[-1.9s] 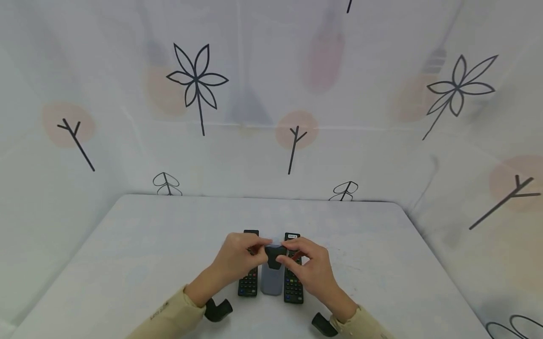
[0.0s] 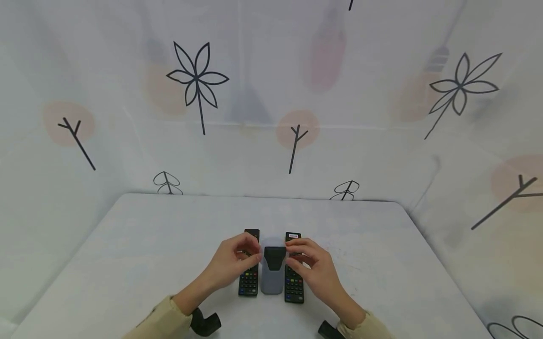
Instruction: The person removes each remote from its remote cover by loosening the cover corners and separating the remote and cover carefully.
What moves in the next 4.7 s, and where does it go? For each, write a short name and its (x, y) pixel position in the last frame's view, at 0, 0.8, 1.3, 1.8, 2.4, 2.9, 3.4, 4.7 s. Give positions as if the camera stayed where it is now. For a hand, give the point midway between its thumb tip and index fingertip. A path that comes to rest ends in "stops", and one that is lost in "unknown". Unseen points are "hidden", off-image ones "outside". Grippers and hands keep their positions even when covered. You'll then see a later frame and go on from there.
left hand: (269, 253) (271, 256) (271, 261) (269, 264) (270, 271) (269, 274) (270, 276) (268, 282)
right hand: (292, 257) (293, 259) (294, 264) (294, 267) (293, 272) (294, 276) stops

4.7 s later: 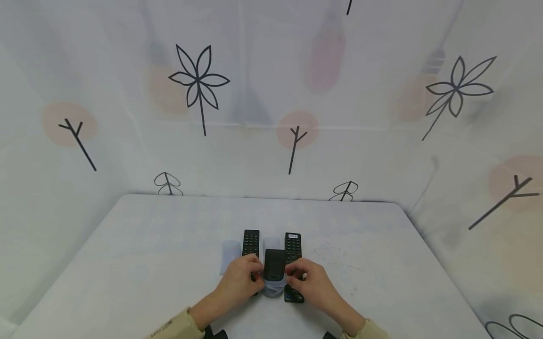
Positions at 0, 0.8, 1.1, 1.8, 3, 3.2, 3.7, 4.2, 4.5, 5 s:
black remote control: (274, 269) (274, 270) (273, 269) (275, 270) (280, 264) (281, 261) (281, 254) stops
translucent pale blue remote cover: (274, 287) (273, 288) (273, 287) (273, 287) (265, 268) (263, 264) (261, 256) (258, 251) stops
left hand: (268, 282) (268, 281) (267, 281) (270, 277) (272, 259) (270, 256) (265, 251) (265, 248) (264, 246) (267, 252)
right hand: (293, 277) (295, 254) (290, 255) (289, 257) (297, 253) (299, 250) (304, 246) (304, 248) (307, 253) (303, 253)

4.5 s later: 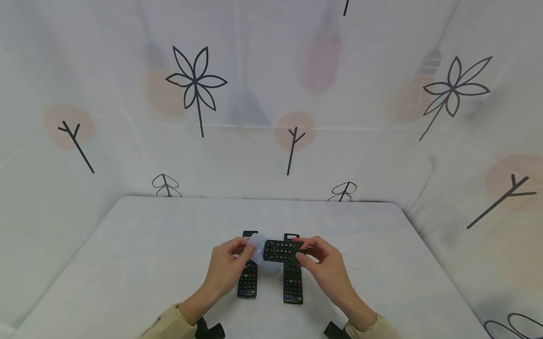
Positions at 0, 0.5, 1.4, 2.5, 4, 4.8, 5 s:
black remote control: (279, 251) (282, 255) (286, 256) (290, 256) stops

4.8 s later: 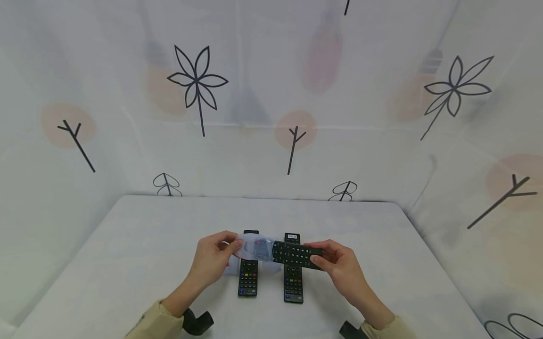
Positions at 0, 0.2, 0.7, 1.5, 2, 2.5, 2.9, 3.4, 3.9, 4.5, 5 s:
black remote control: (292, 254) (292, 254) (296, 254) (300, 253) (307, 249) (314, 247) (318, 248) (325, 251) (334, 253) (344, 262) (341, 267)
translucent pale blue remote cover: (255, 248) (255, 247) (252, 246) (250, 241) (236, 230) (240, 231) (248, 235) (266, 237) (286, 246) (309, 262) (311, 265)
left hand: (249, 244) (249, 244) (245, 242) (239, 236) (229, 228) (235, 230) (242, 231) (261, 228) (284, 233) (312, 249) (321, 249)

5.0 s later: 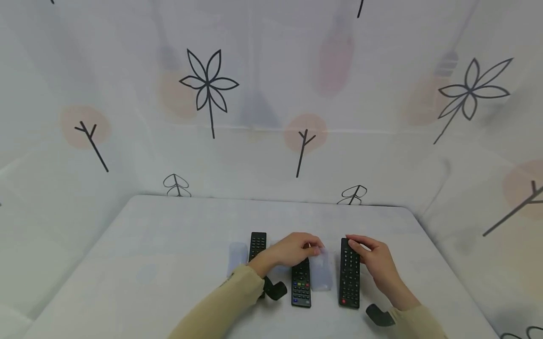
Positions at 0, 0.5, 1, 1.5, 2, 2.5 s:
left hand: (330, 252) (328, 249) (325, 249) (324, 247) (324, 246) (322, 241)

